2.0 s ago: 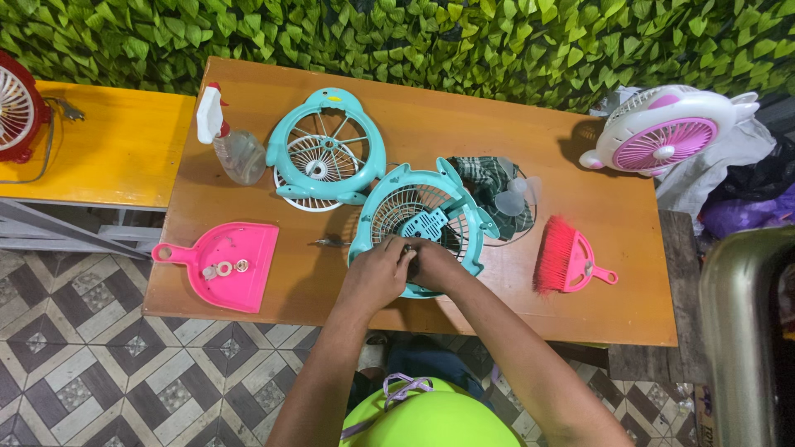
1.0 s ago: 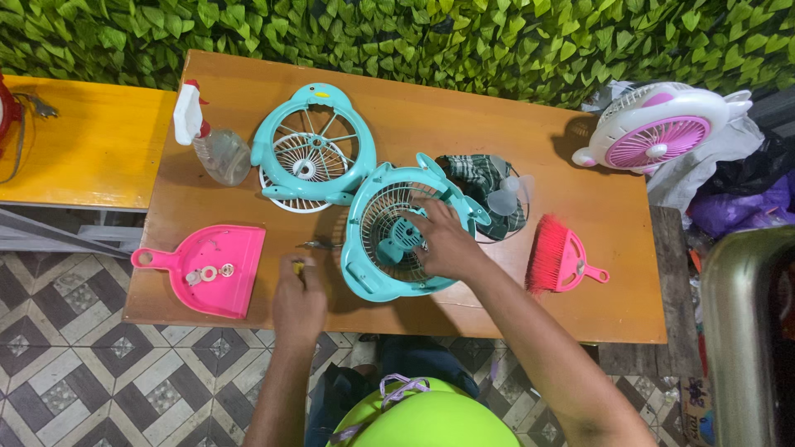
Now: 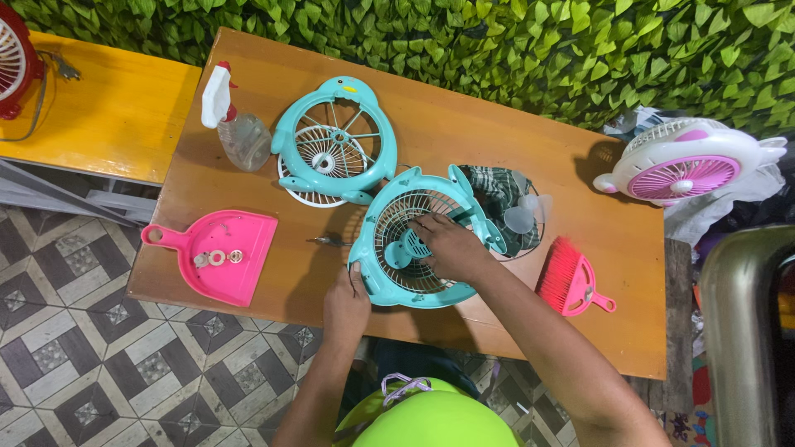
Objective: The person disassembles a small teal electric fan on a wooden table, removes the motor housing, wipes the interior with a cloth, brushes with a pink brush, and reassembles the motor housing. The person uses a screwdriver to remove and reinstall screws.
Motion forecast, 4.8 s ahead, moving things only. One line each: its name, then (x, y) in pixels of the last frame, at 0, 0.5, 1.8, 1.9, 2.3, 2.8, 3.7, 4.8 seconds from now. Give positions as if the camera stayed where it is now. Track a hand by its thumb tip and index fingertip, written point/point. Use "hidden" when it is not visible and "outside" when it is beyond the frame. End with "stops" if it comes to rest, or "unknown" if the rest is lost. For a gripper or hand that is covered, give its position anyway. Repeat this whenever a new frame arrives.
teal slotted motor cover: (410, 246) (411, 246) (408, 248) (413, 244) (434, 226) stops
yellow and black screwdriver: (352, 282) (352, 283) (350, 285) (337, 288) (415, 237) (408, 227) (398, 221) (418, 232)
left hand: (358, 265)/(358, 275) (359, 267)/(358, 279) (357, 271)/(349, 277) (343, 273)/(340, 267) (413, 228)/(416, 215) (413, 231)/(412, 213) (400, 228)/(397, 228) (421, 241)/(416, 221)
right hand: (423, 267)/(410, 223) (424, 265)/(411, 223) (407, 269)/(401, 229) (420, 259)/(418, 221) (418, 255)/(416, 236) (412, 251)/(411, 250) (407, 247)/(405, 241) (418, 253)/(422, 252)

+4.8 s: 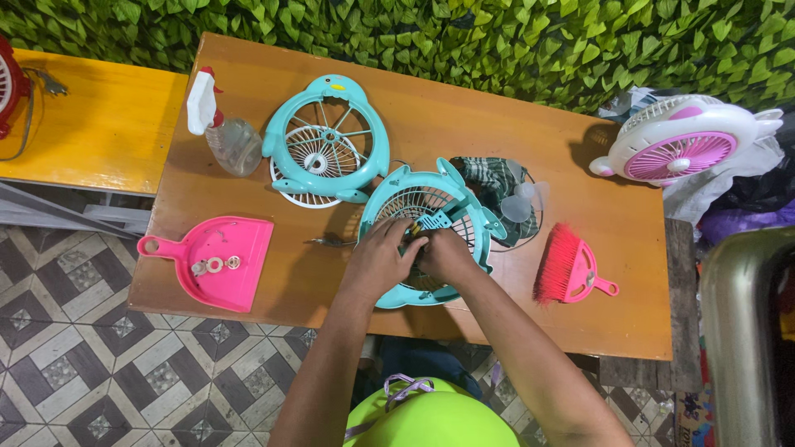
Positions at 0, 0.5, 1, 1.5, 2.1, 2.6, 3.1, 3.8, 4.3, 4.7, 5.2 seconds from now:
teal fan body with rear grille: (427, 233) (427, 233) (427, 233) (422, 236) (422, 238) (420, 238) (423, 217) (425, 215) (445, 210) stops
teal slotted motor cover: (432, 222) (431, 222) (431, 222) (410, 246) (412, 244) (420, 235) (447, 225) (421, 235) (356, 248) (311, 273) (315, 252)
yellow and black screwdriver: (414, 231) (408, 233) (407, 227) (342, 275) (354, 279) (348, 276) (357, 250) (338, 297) (358, 280) stops
left hand: (417, 240)/(411, 221) (420, 237)/(404, 226) (414, 230)/(403, 213) (367, 266)/(345, 264) (374, 272)/(364, 275) (370, 267)/(360, 272) (373, 239)/(362, 240) (374, 290)/(376, 266) (326, 290)/(310, 272) (273, 284)/(287, 263) (285, 263)/(285, 255)
right hand: (416, 252)/(421, 251) (418, 253)/(417, 251) (417, 255)/(412, 247) (422, 267)/(403, 222) (425, 263)/(408, 219) (431, 256)/(422, 207) (450, 250)/(449, 195) (421, 259)/(434, 207) (360, 273)/(362, 219) (321, 294)/(306, 243) (321, 258)/(316, 207)

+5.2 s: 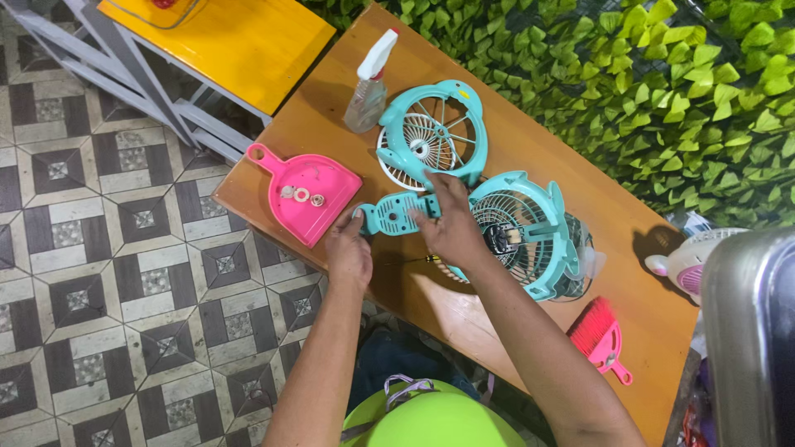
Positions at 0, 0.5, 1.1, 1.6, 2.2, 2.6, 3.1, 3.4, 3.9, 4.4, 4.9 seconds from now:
teal slotted motor cover: (396, 215) (405, 205) (385, 213) (386, 210) (367, 227) (367, 234) (371, 245) (375, 245) stops
yellow and black screwdriver: (426, 260) (426, 260) (426, 260) (426, 260) (426, 260) (417, 254) (418, 262) (434, 285) (437, 291) (428, 252) (381, 207)
left hand: (358, 213)/(361, 207) (353, 187)/(383, 187) (370, 197)/(377, 183) (352, 192)/(369, 178) (346, 205)/(359, 196) (346, 210)/(359, 201) (349, 220)/(360, 214) (352, 220)/(361, 219) (354, 223)/(363, 222) (357, 223)/(365, 219) (362, 224)/(368, 218)
right hand: (409, 220)/(424, 176) (415, 219)/(420, 191) (406, 251)/(392, 228) (408, 249)/(394, 228) (404, 271)/(401, 254) (425, 274)/(422, 253) (424, 272)/(431, 272) (431, 284)/(437, 276) (433, 293)/(441, 286) (438, 261)/(443, 252) (393, 209)/(393, 204)

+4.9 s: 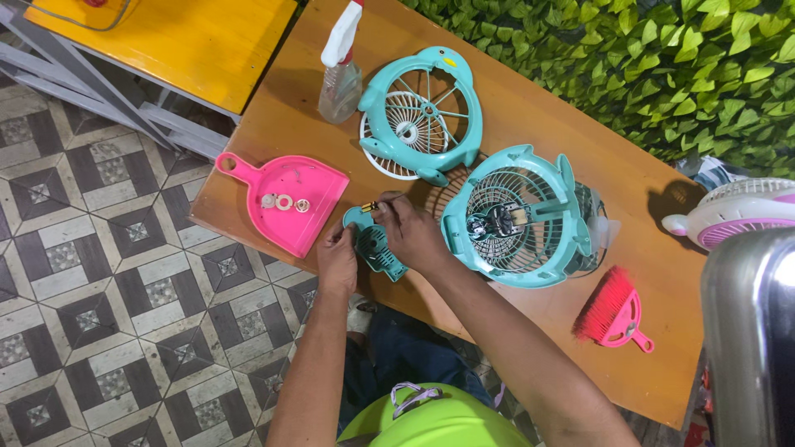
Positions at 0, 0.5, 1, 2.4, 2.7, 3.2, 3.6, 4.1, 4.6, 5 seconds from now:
teal slotted motor cover: (375, 245) (374, 243) (375, 245) (377, 242) (375, 243) (370, 235) (376, 227) (347, 223) (355, 221) (360, 211)
yellow and black screwdriver: (370, 207) (368, 212) (364, 209) (403, 221) (395, 254) (366, 250) (391, 254) (415, 268) (472, 292) (510, 301)
left hand: (353, 222)/(358, 214) (352, 222)/(359, 215) (351, 221)/(360, 216) (351, 223)/(357, 215) (350, 226)/(355, 217) (349, 226)/(354, 218) (371, 235)/(375, 225) (338, 213)/(344, 211) (347, 207)/(349, 193) (365, 231)/(358, 202)
right hand: (383, 207)/(383, 202) (373, 212)/(370, 206) (376, 208)/(373, 201) (407, 236)/(406, 249) (393, 260)/(398, 253) (379, 260)/(383, 253) (384, 253)/(386, 246) (404, 270)/(407, 258) (482, 305)/(483, 292) (510, 310)/(513, 299)

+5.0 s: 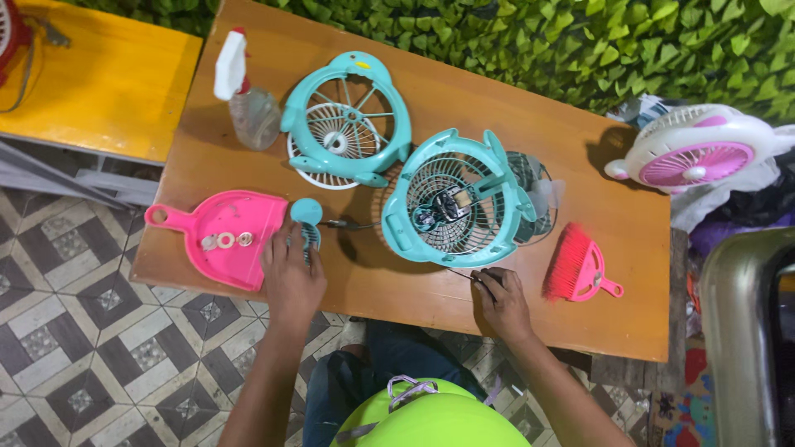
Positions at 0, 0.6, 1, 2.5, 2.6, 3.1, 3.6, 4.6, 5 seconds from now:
teal fan body with rear grille: (456, 200) (469, 191) (470, 200) (456, 200) (455, 206) (458, 200) (459, 204) (461, 223) (461, 221)
teal slotted motor cover: (307, 228) (322, 235) stops
yellow and black screwdriver: (472, 277) (530, 266) stops
green plaid cloth: (532, 192) (532, 192) (532, 192) (476, 220) (459, 227) (416, 230) (406, 211) (439, 161) (456, 160)
left hand: (312, 247)/(298, 222) (412, 252)/(415, 250) (410, 239)/(411, 235) (423, 248)/(426, 252) (417, 249)/(416, 259) (431, 253)/(416, 235) (430, 256)/(416, 233) (415, 240)/(413, 233) (411, 240)/(411, 233)
right hand: (478, 285)/(478, 274) (596, 268)/(608, 257) (550, 244)/(563, 220) (490, 260)/(468, 231) (466, 274)/(445, 244) (433, 248)/(420, 220) (421, 260)/(396, 233) (473, 197)/(449, 164) (472, 195)/(466, 171)

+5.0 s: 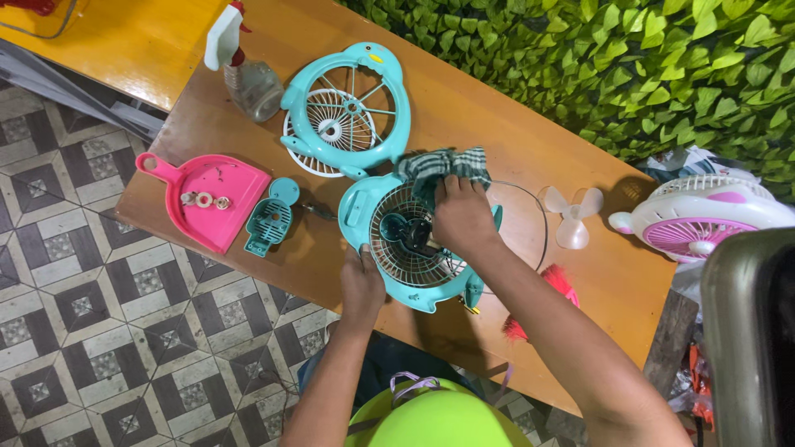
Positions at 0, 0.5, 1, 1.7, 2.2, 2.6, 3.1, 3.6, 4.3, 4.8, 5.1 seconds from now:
green plaid cloth: (443, 173) (464, 175) (465, 190) (486, 210) (484, 203) (485, 201) (481, 197) (519, 208) (432, 284) (432, 290) (423, 282)
left hand: (365, 245)/(370, 237) (367, 251)/(367, 241) (373, 251)/(375, 245) (379, 257)/(376, 242) (378, 260)/(372, 244) (380, 262)/(375, 244) (361, 229)/(340, 214) (364, 234)/(352, 229) (362, 242)/(351, 244) (363, 243)/(352, 246) (345, 250)/(354, 252)
right hand: (443, 214)/(444, 187) (479, 211)/(486, 187) (475, 222)/(480, 203) (481, 250)/(491, 226) (484, 224)/(489, 216) (488, 223)/(494, 220) (488, 216)/(499, 222) (531, 225)/(542, 200) (425, 324)/(420, 298) (422, 328)/(415, 298) (428, 308)/(424, 276)

